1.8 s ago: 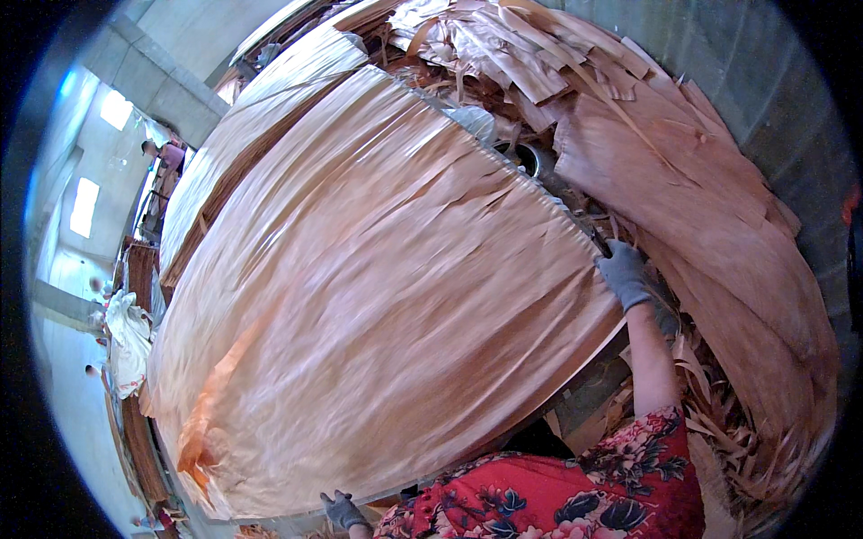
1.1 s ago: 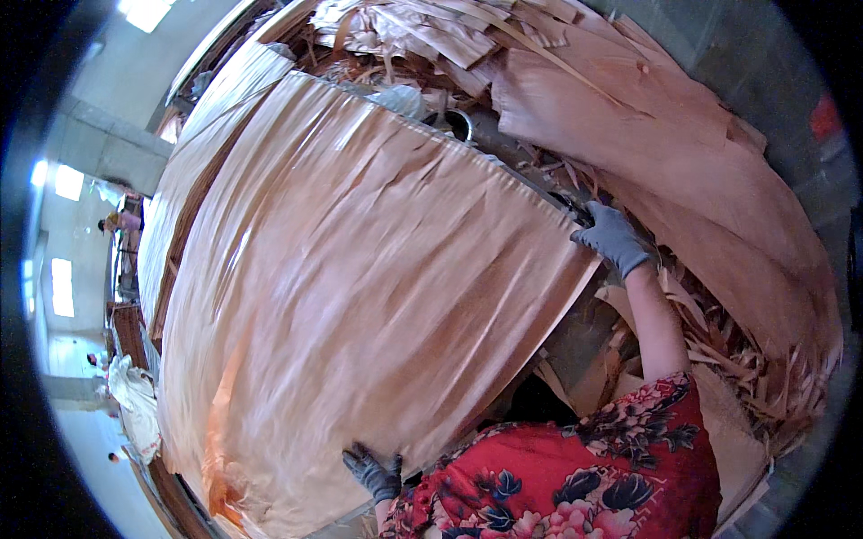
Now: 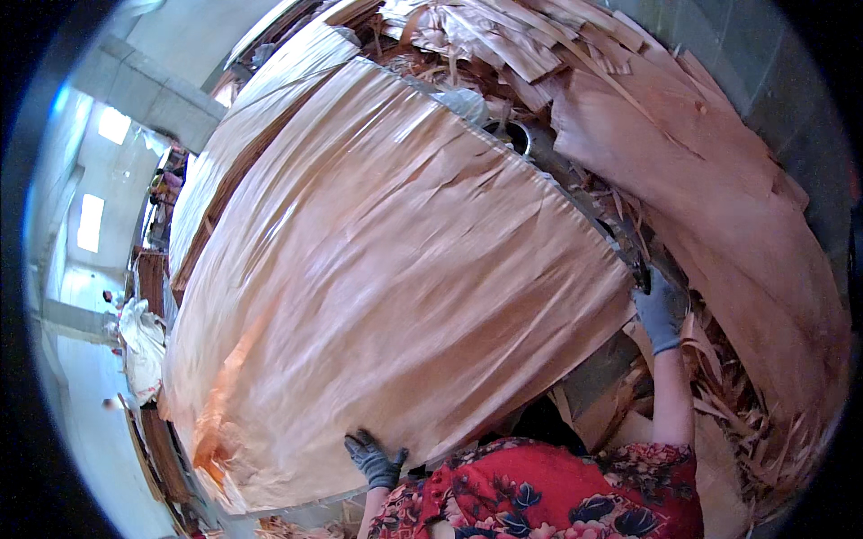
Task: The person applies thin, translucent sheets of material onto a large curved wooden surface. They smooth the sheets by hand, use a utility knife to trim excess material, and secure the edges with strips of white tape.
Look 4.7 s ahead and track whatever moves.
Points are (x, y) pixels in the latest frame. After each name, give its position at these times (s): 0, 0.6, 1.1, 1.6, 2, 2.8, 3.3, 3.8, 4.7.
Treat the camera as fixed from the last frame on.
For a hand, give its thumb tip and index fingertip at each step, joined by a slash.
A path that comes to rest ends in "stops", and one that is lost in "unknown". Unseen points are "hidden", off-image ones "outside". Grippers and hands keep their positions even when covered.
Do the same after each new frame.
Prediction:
black utility knife: (641, 275) (649, 277) (646, 279) (576, 322) (461, 382) (311, 431) (321, 422) (289, 446) (282, 457)
large thin veneer sheet with torn flaps: (398, 337) (383, 350) (386, 353) (329, 393) (294, 394) (294, 394) (294, 394) (294, 394) (304, 431)
left hand: (407, 452)/(357, 428) (415, 452)/(365, 430) (412, 450)/(362, 429) (418, 439)/(372, 422) (382, 449)/(361, 433) outside/(393, 538) outside (278, 525)/(273, 521) (228, 492)/(226, 488)
right hand: (638, 290)/(646, 271) (646, 291)/(655, 276) (643, 291)/(650, 278) (560, 330)/(561, 326) (457, 394)/(461, 391) (314, 440)/(318, 435) (324, 429)/(326, 422) (288, 448)/(288, 444) (280, 459)/(284, 454)

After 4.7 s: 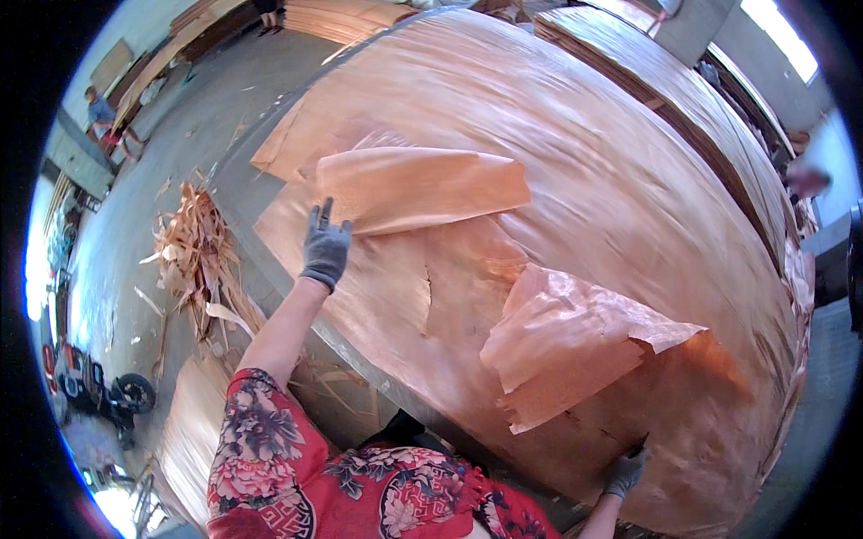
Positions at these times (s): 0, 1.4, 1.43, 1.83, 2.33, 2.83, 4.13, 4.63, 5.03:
black utility knife: (638, 446) (628, 444) (628, 447) (632, 442) (638, 448) (554, 535) (579, 516) stops
large thin veneer sheet with torn flaps: (526, 344) (539, 363) (541, 365) (530, 319) (529, 328) (530, 362) (559, 366) (568, 366) (570, 374)
left hand: (343, 232)/(346, 221) (566, 373)/(600, 366) (564, 348)/(595, 337) (564, 221)/(580, 189) (540, 316)/(558, 290) (346, 308)/(329, 279) (437, 412)/(458, 400) (456, 403)/(474, 391) (464, 438)/(488, 410)
right hand: (636, 447)/(640, 445) (622, 454)/(631, 452) (622, 454)/(631, 451) (629, 442)/(632, 447) (633, 447)/(634, 453) (590, 520)/(588, 515) (576, 514)/(573, 512) (569, 517)/(577, 520) (580, 510)/(579, 511)

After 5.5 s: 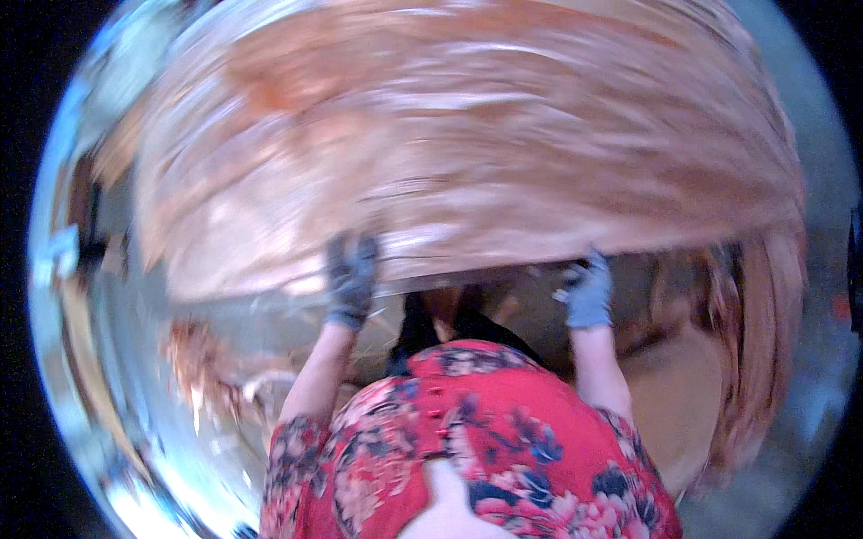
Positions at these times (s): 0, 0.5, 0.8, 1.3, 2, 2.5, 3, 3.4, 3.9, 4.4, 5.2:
black utility knife: (569, 282) hidden hidden hidden hidden (188, 196) (197, 201) (201, 200) (198, 201) stops
large thin veneer sheet with torn flaps: (431, 155) (400, 150) (401, 131) (393, 127) (295, 155) (242, 145) stops
small narrow veneer strip: hidden (147, 229) (147, 229) (147, 229) (147, 229) (147, 229) (150, 215) (143, 222) (136, 217) (143, 213) (156, 213)
left hand: (370, 252)/(366, 239) (398, 269)/(396, 243) (401, 269)/(398, 243) (400, 292)/(369, 240) (220, 251)/(203, 239) (200, 258)/(182, 244) (168, 241)/(156, 228) (161, 242)/(158, 226) (140, 236)/(128, 227) (150, 240)/(145, 227) (162, 244)/(163, 228)
right hand: (594, 247)/(582, 254) (614, 247)/(602, 262) (616, 246)/(611, 270) (623, 288)/(614, 296) (419, 244)/(428, 239) (210, 194)/(207, 185) (213, 197)/(206, 186) (214, 196)/(207, 187) (215, 199)/(207, 185) (213, 201)/(210, 180) (154, 188)/(151, 177)

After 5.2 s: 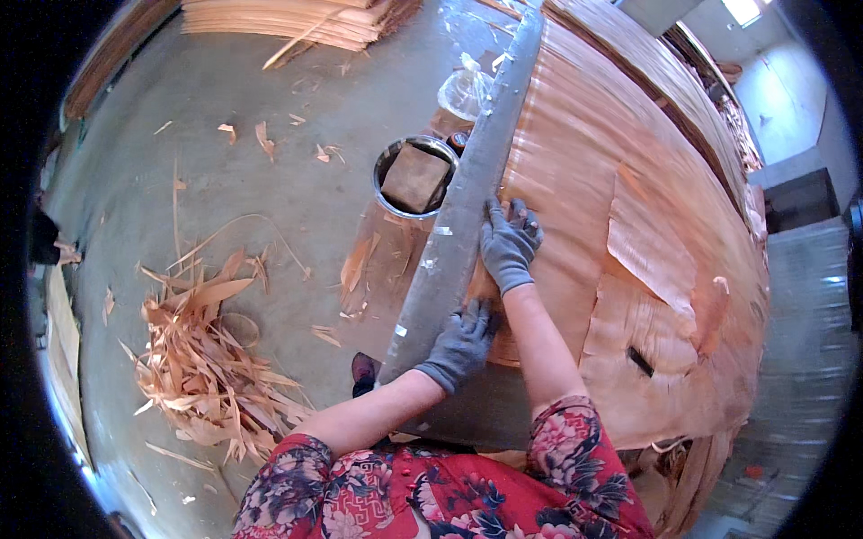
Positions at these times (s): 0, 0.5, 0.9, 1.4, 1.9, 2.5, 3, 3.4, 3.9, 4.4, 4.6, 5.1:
small narrow veneer strip: (483, 276) (480, 283) (477, 278) (494, 284) (487, 293) (478, 291) (490, 290) stops
square brown sponge: (414, 178) (414, 178) (414, 178) (414, 178) (414, 178) (414, 178) (418, 173) (418, 178) (410, 181) (491, 167) (532, 221) (503, 228)
left hand: (482, 339)/(493, 314) (481, 344)/(493, 322) (474, 343)/(483, 323) (470, 357)/(494, 335) (403, 227)/(413, 200) (395, 297)/(417, 262) (233, 303)/(235, 276) (210, 370)/(211, 357) (206, 328)/(209, 313) (231, 289)/(238, 273) (252, 282)/(260, 264) (493, 181)/(510, 163)
right hand: (490, 226)/(496, 203) (486, 229)/(501, 206) (488, 223)/(514, 201) (504, 234)/(528, 215) (511, 233)/(533, 218) (503, 223)/(533, 210) (387, 176)/(437, 158) (412, 186)/(432, 171) (408, 179)/(431, 172) (491, 170)/(490, 156) (541, 225)/(537, 213) (517, 231)/(510, 224)

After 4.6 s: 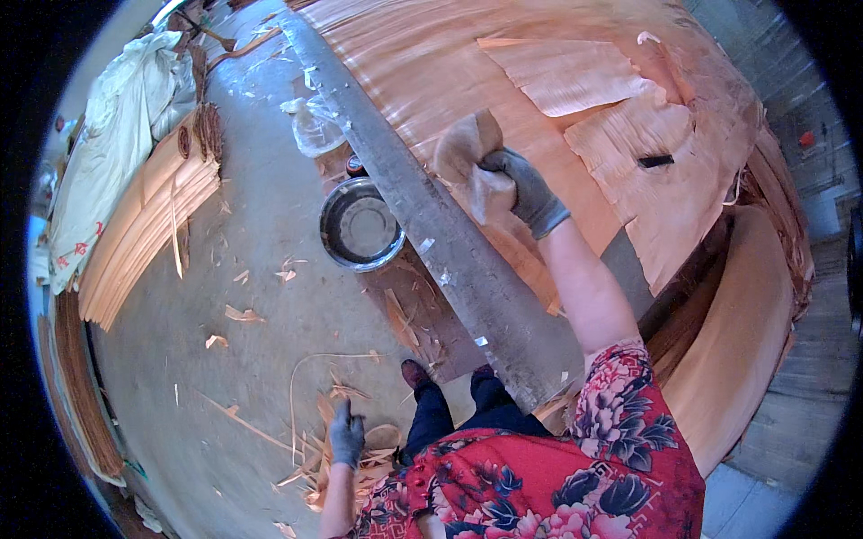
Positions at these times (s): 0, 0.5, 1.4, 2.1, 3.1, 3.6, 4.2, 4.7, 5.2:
square brown sponge: (473, 166) (460, 189) (568, 300) (545, 289) (504, 257) (355, 224) (357, 235) stops
left hand: (355, 417)/(345, 399) (414, 171)/(408, 143) (460, 208)/(434, 151) (450, 191)/(434, 149) (440, 194)/(428, 157) (328, 409)/(326, 400) (354, 467)/(347, 456) (444, 245)/(405, 226) (476, 235)/(435, 225)
right hand: (483, 162)/(469, 155) (471, 180)/(460, 180) (577, 298)/(565, 293) (561, 285)/(550, 283) (506, 259)/(495, 242) (361, 219)/(354, 203) (435, 264)/(442, 221) (515, 286)/(532, 242) (527, 289)/(546, 247)

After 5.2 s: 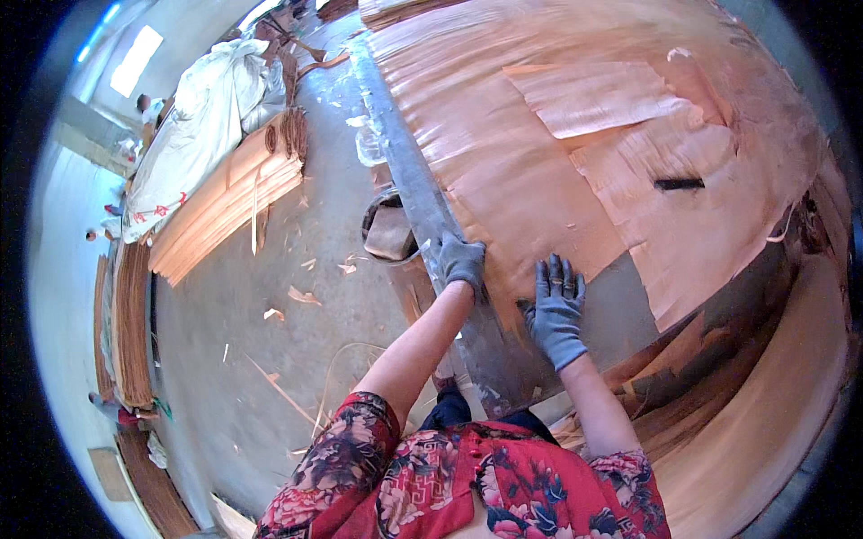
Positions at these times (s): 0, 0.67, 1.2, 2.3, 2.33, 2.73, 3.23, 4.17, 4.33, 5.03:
black utility knife: (678, 183) (678, 183) (678, 183) (678, 183) (678, 183) (678, 183) (678, 183) (651, 179) (651, 177) (625, 229)
left hand: (481, 244)/(448, 232) (469, 241)/(436, 222) (495, 256)/(480, 221) (523, 243)/(505, 197) (541, 247)/(526, 201) (601, 303)/(607, 263) (604, 322)/(606, 280) (683, 249)/(667, 236) (653, 240)/(633, 234) (651, 240)/(630, 239)
right hand: (522, 301)/(545, 263) (511, 300)/(533, 258) (518, 318)/(539, 275) (680, 435)/(688, 429) (688, 430)/(696, 422) (763, 325)/(763, 312) (786, 245)/(775, 246) (664, 186)/(657, 174) (661, 180)/(658, 173) (632, 225)/(625, 216)

